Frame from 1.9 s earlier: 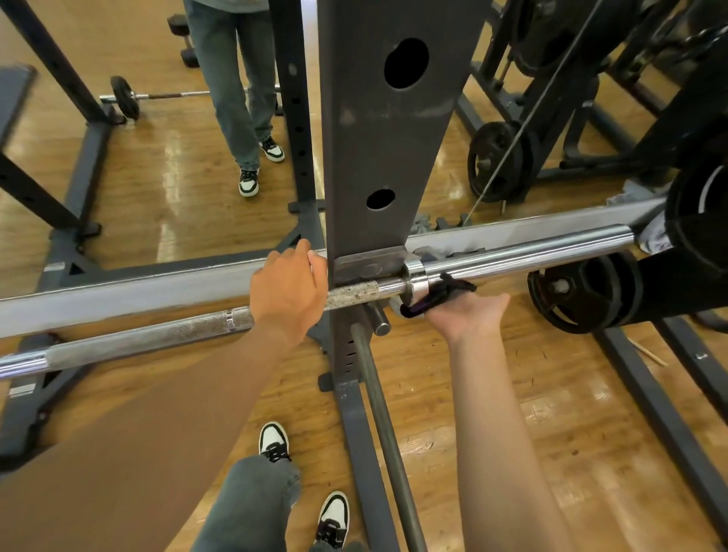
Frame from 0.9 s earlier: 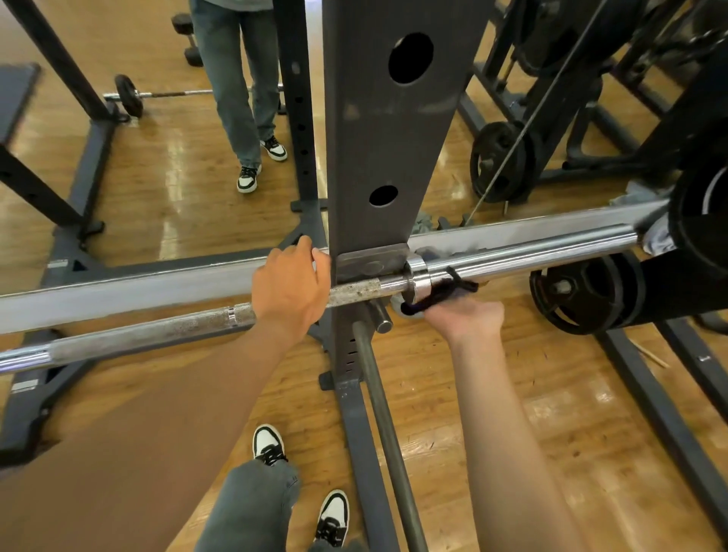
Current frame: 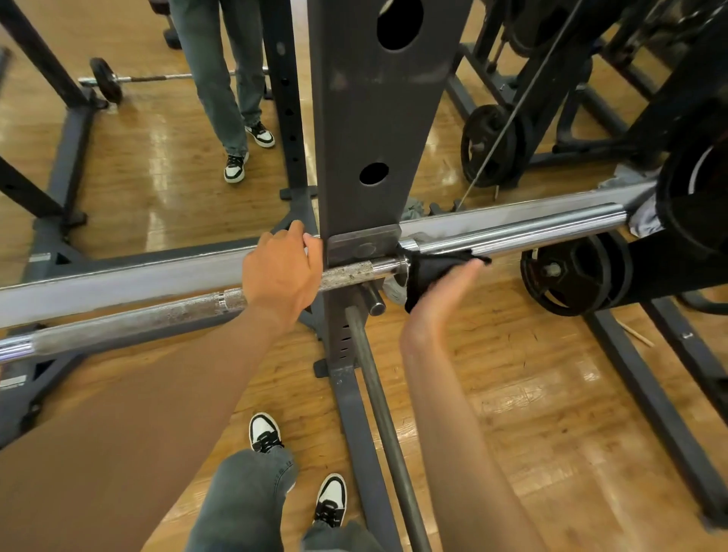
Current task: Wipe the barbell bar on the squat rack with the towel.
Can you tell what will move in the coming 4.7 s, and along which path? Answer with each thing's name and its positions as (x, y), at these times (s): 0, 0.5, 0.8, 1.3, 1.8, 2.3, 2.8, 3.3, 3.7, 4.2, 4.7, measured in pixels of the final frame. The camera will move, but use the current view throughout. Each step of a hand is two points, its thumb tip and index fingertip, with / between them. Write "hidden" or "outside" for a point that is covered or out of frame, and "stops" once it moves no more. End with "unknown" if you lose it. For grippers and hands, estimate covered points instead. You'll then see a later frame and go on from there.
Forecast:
dark gray towel: (435, 272) (445, 247) (450, 244) (451, 249) (457, 247) (427, 244) (416, 250) (422, 246) (399, 253) (397, 250) (424, 253)
right hand: (472, 262)/(457, 268) (409, 258)/(429, 233) (414, 260)/(414, 248) (418, 249)/(421, 248) (439, 236)/(429, 249) (442, 206)/(443, 248) (413, 239)/(402, 222) (417, 238)/(400, 245) (358, 267)/(391, 243) (360, 253)/(390, 251) (366, 288)/(398, 242)

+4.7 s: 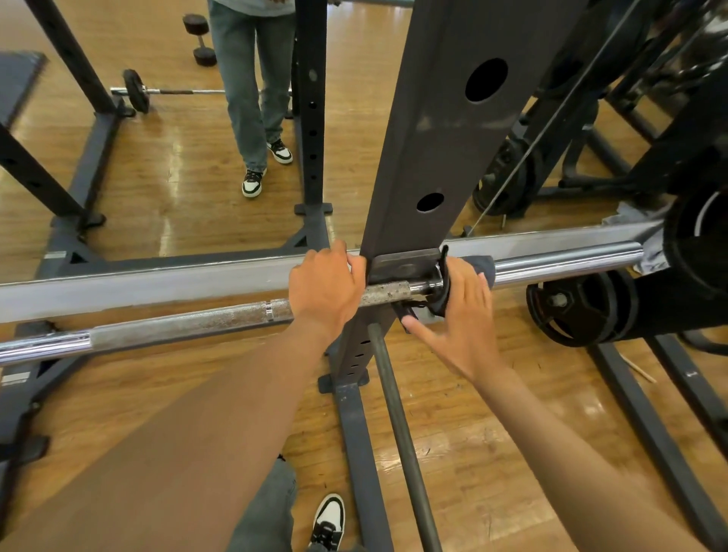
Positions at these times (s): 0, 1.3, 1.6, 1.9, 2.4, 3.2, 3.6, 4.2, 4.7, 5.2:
dark gray towel: (461, 278) (433, 275) (433, 276) (454, 273) (454, 275) (423, 312) (446, 307) (436, 306) (438, 307) (424, 314)
right hand: (405, 307)/(434, 265) (392, 275)/(426, 267) (391, 279)/(423, 265) (390, 284)/(425, 269) (392, 276)/(427, 266) (483, 299)/(447, 298) (506, 295)/(446, 287) (501, 277)/(443, 271) (503, 296)/(448, 284) (451, 286)/(439, 290)

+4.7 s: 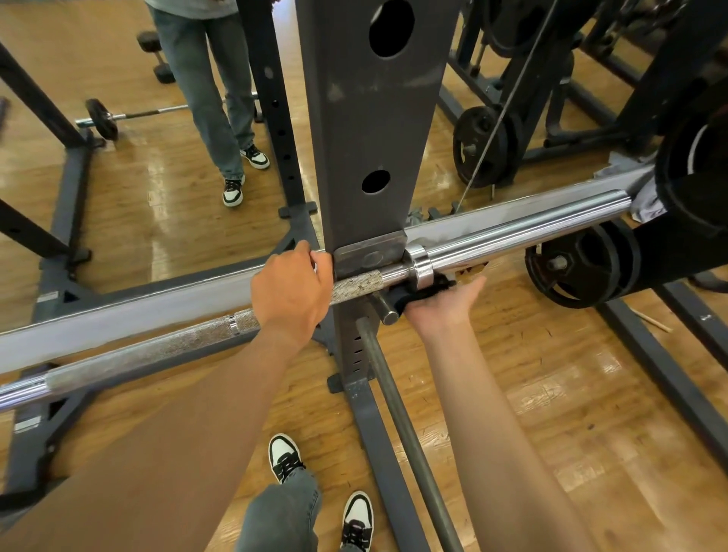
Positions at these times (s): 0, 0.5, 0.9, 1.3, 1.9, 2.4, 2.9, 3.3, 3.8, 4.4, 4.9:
dark gray towel: (419, 291) (402, 301) (400, 279) (358, 312) (407, 309) (373, 263) (381, 312) (413, 290) (391, 270) (342, 284) (386, 265)
left hand: (310, 251)/(307, 273) (308, 249)/(305, 270) (305, 250)/(305, 268) (275, 266)/(265, 281) (289, 274)/(272, 278) (290, 275)/(273, 282) (289, 275)/(271, 284) (289, 275)/(273, 279) (290, 275)/(273, 289) stops
right hand: (482, 269)/(427, 265) (424, 268)/(414, 273) (376, 285)/(403, 256) (315, 319)/(342, 276) (462, 291)/(461, 268) (377, 274)/(365, 260) (377, 289)/(399, 304) (426, 288)/(430, 279) (362, 259)/(394, 249) (328, 316)/(334, 278) (393, 265)/(393, 260)

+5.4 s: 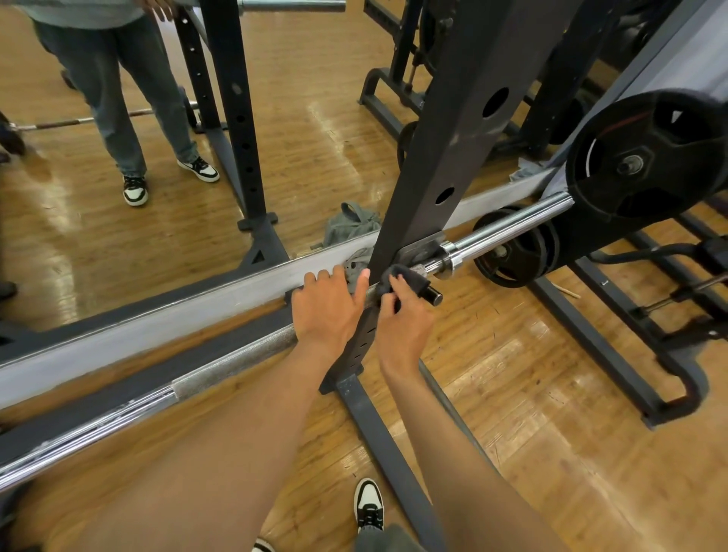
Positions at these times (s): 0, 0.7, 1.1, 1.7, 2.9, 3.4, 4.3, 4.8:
dark gray towel: (406, 282) (419, 270) (430, 267) (429, 263) (347, 287) (323, 302) (327, 311) (328, 311)
left hand: (363, 273)/(336, 289) (363, 274)/(338, 290) (364, 275)/(336, 290) (363, 274)/(337, 290) (300, 270)/(290, 286) (290, 275)/(282, 290) (294, 275)/(280, 294) (297, 276)/(281, 293)
right hand: (394, 292)/(396, 274) (438, 273)/(435, 257) (411, 281)/(417, 267) (416, 275)/(416, 268) (351, 283)/(354, 296) (327, 314)/(321, 309) (324, 355)/(317, 313) (316, 355)/(322, 304)

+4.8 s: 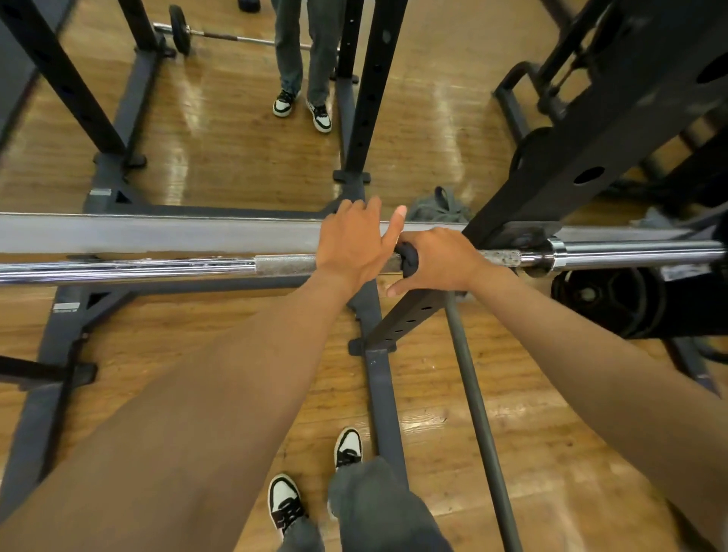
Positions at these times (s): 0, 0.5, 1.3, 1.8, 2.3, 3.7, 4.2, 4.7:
dark gray towel: (408, 258) (391, 262) (429, 268) (429, 269) (411, 254) (397, 259) (376, 259) (401, 257)
left hand: (398, 208)/(371, 224) (389, 206)/(370, 225) (371, 206)/(349, 223) (364, 210)/(341, 223) (365, 210)/(341, 221) (366, 211)/(342, 218) (354, 205)/(333, 211) (343, 194)/(334, 209)
right hand: (383, 292)/(403, 252) (410, 229)/(405, 260) (413, 224)/(433, 261) (381, 222)/(390, 234) (353, 246)/(388, 280) (341, 234)/(359, 256) (379, 232)/(389, 257) (414, 231)/(414, 256)

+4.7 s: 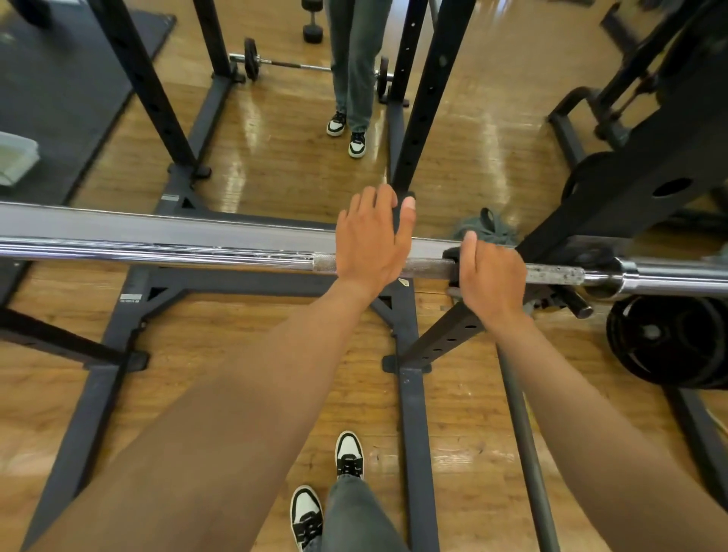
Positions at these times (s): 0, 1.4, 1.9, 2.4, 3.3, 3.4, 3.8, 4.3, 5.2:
dark gray towel: (455, 264) (453, 265) hidden hidden (407, 273) (417, 267) (409, 260) (432, 261) (400, 265)
left hand: (404, 197)/(392, 212) (358, 200)/(350, 213) (352, 207)/(340, 219) (352, 210)/(341, 216) (352, 214)/(336, 222) (349, 211)/(336, 220) (347, 203)/(336, 202) (349, 203)/(334, 188) (346, 203)/(334, 196)
right hand: (471, 238)/(469, 265) (471, 247)/(468, 269) (429, 246)/(427, 276) (378, 224)/(386, 258) (341, 218)/(378, 271) (367, 213)/(395, 275) (346, 228)/(391, 289) (367, 233)/(414, 291) (352, 216)/(363, 253)

